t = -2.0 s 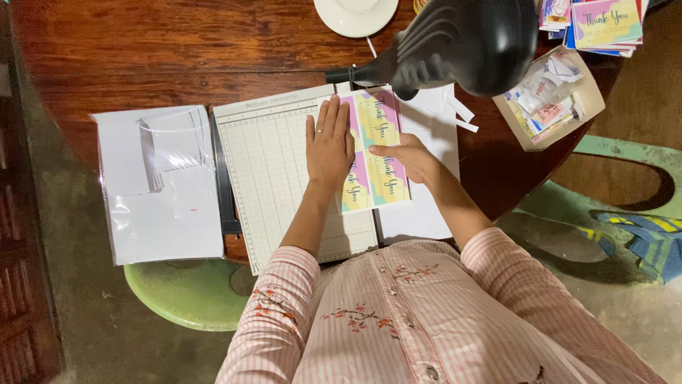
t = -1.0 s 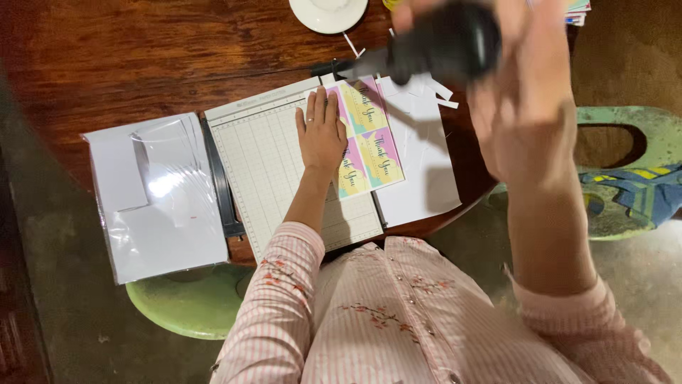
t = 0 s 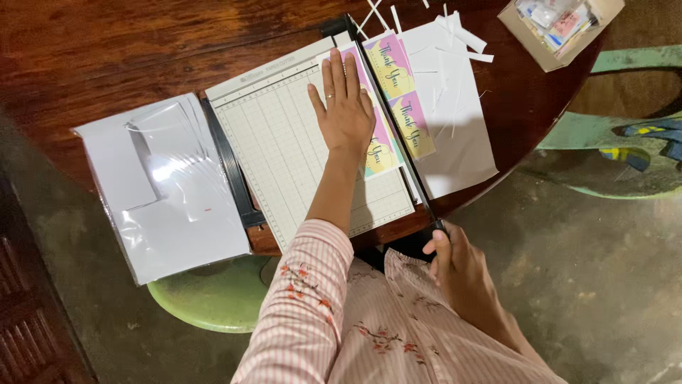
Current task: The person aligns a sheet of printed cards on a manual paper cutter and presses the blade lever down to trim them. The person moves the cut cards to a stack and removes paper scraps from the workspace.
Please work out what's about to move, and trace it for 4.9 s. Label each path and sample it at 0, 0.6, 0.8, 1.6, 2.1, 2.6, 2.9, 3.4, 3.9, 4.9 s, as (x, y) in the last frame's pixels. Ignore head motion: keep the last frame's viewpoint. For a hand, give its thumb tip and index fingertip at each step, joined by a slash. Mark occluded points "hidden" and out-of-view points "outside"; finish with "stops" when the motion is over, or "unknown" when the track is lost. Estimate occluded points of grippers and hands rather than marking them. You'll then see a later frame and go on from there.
black paper cutter blade lever: (405, 155) (398, 152) (398, 148) (396, 140) outside outside stops
Thank You card sheet, trimmed down to one card: (382, 107) (379, 105) (376, 103) (356, 100) (366, 101) (359, 124) (377, 138) (380, 111) (379, 110) (370, 99)
left hand: (360, 91)/(348, 54) (360, 90)/(347, 54) (355, 88)/(345, 53) (382, 144)/(373, 106) (377, 139)/(368, 113) (375, 157)/(362, 129) (378, 128)/(378, 105) (370, 102)/(370, 106) (352, 98)/(345, 84) (368, 68)/(362, 40)
right hand: (437, 233)/(429, 241) (428, 235)/(428, 237) (426, 230)/(426, 231) (420, 221)/(422, 225) outside (404, 129)/(406, 116) (417, 108)/(409, 102) (402, 92)/(396, 93) (390, 86)/(390, 84) (380, 73)/(378, 68)

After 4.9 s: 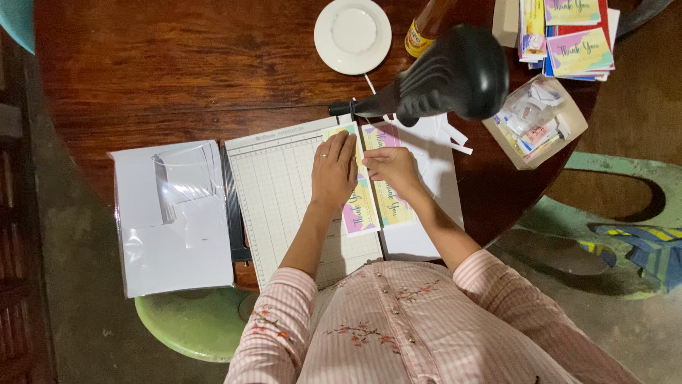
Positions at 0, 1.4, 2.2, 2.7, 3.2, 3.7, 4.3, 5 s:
black paper cutter blade lever: (432, 83) (432, 83) (432, 83) (432, 83) (432, 83) (398, 115) (391, 254) (383, 241)
left hand: (354, 158)/(351, 136) (350, 159)/(348, 130) (350, 158)/(349, 129) (350, 158)/(348, 130) (349, 160)/(347, 130) (354, 156)/(350, 126) (351, 159)/(347, 126) (357, 179)/(351, 123)
right hand: (366, 161)/(366, 155) (374, 220)/(375, 213) (373, 219)/(375, 214) (374, 218)/(376, 212) (374, 220)/(376, 214) (496, 89)/(439, 65) (417, 320)/(411, 315) (398, 305)/(402, 292)

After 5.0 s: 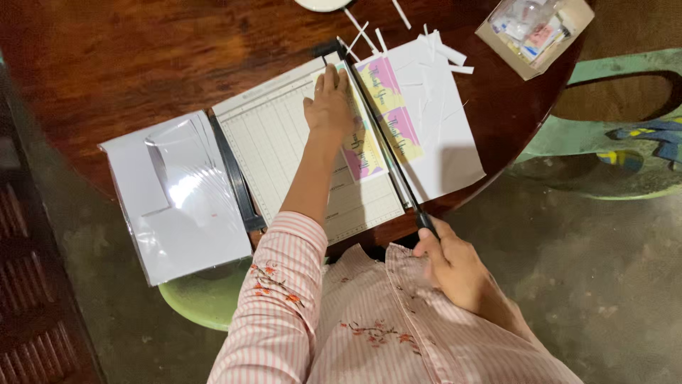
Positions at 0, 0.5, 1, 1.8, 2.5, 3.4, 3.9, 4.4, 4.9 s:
left hand: (359, 126)/(341, 68) (353, 124)/(340, 68) (355, 128)/(344, 70) (355, 127)/(343, 66) (351, 119)/(351, 84) (354, 134)/(352, 94) (349, 135)/(353, 102) (361, 149)/(351, 92) (356, 135)/(354, 90)
right hand: (422, 234)/(424, 224) (438, 231)/(425, 248) (381, 166)/(389, 168) (384, 161)/(388, 160) (387, 160)/(390, 157) (428, 220)/(420, 238) (418, 223)/(416, 237) (407, 158)/(413, 170) (390, 158)/(391, 156)

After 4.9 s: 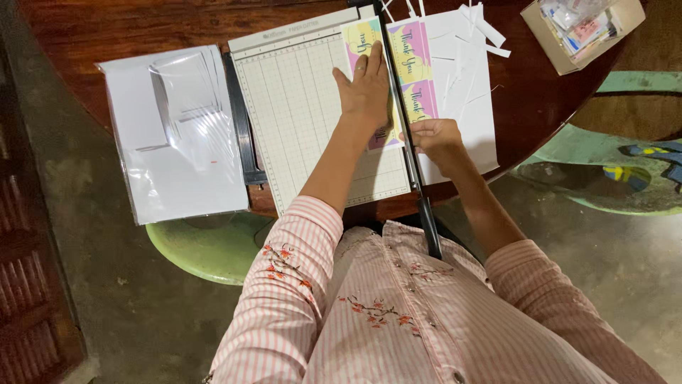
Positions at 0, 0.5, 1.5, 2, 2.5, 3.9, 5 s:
black paper cutter blade lever: (408, 139) (408, 139) (413, 130) (407, 129) outside outside outside
Thank You card sheet, trimmed down to one card: (372, 85) (373, 84) (371, 81) (371, 69) (381, 90) (334, 76) (335, 76)
left hand: (373, 106)/(379, 55) (384, 129)/(384, 91) (383, 133)/(385, 89) (384, 121)/(385, 88) (394, 141)/(388, 122) (382, 62)/(376, 40) (387, 63)/(376, 39)
right hand: (405, 135)/(405, 134) (407, 134)/(406, 132) (427, 204)/(429, 202) (425, 202)/(425, 210) outside (392, 58)/(390, 61) (391, 55)/(391, 59)

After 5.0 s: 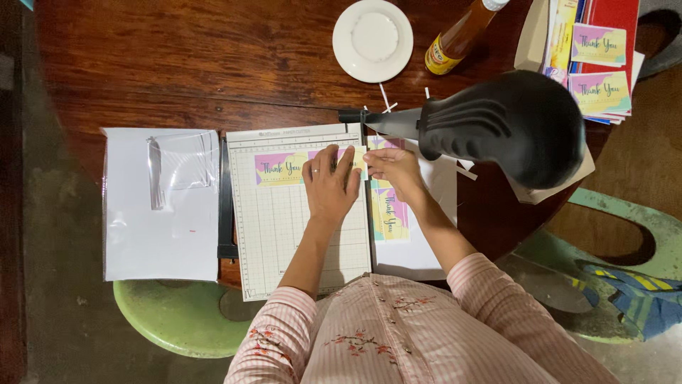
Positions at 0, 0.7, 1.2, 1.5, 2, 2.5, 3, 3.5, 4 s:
black paper cutter blade lever: (469, 128) (433, 108) (397, 270) (370, 224) (461, 152) (442, 194) stops
Thank You card sheet, trimmed down to one card: (311, 166) (309, 160) (308, 158) (306, 153) (319, 158) (356, 159) (360, 157) stops
right hand: (366, 157)/(368, 157) (491, 115)/(437, 79) (416, 292)/(415, 270) (374, 303)/(382, 309) (507, 189)/(456, 182) (403, 158)/(403, 145) (410, 177)/(406, 158) (406, 167)/(399, 152) (408, 167)/(401, 154)

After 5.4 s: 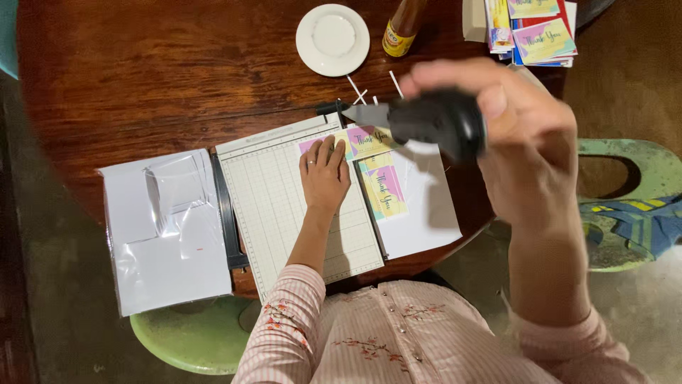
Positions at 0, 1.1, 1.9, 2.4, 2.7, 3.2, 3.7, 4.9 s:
black paper cutter blade lever: (416, 119) (422, 173) (419, 29) stops
Thank You card sheet, trimmed down to one card: (346, 145) (327, 150) (325, 143) stops
right hand: (500, 109)/(430, 99) (502, 196)/(410, 219) (351, 135)/(349, 125) (355, 137)/(352, 138) stops

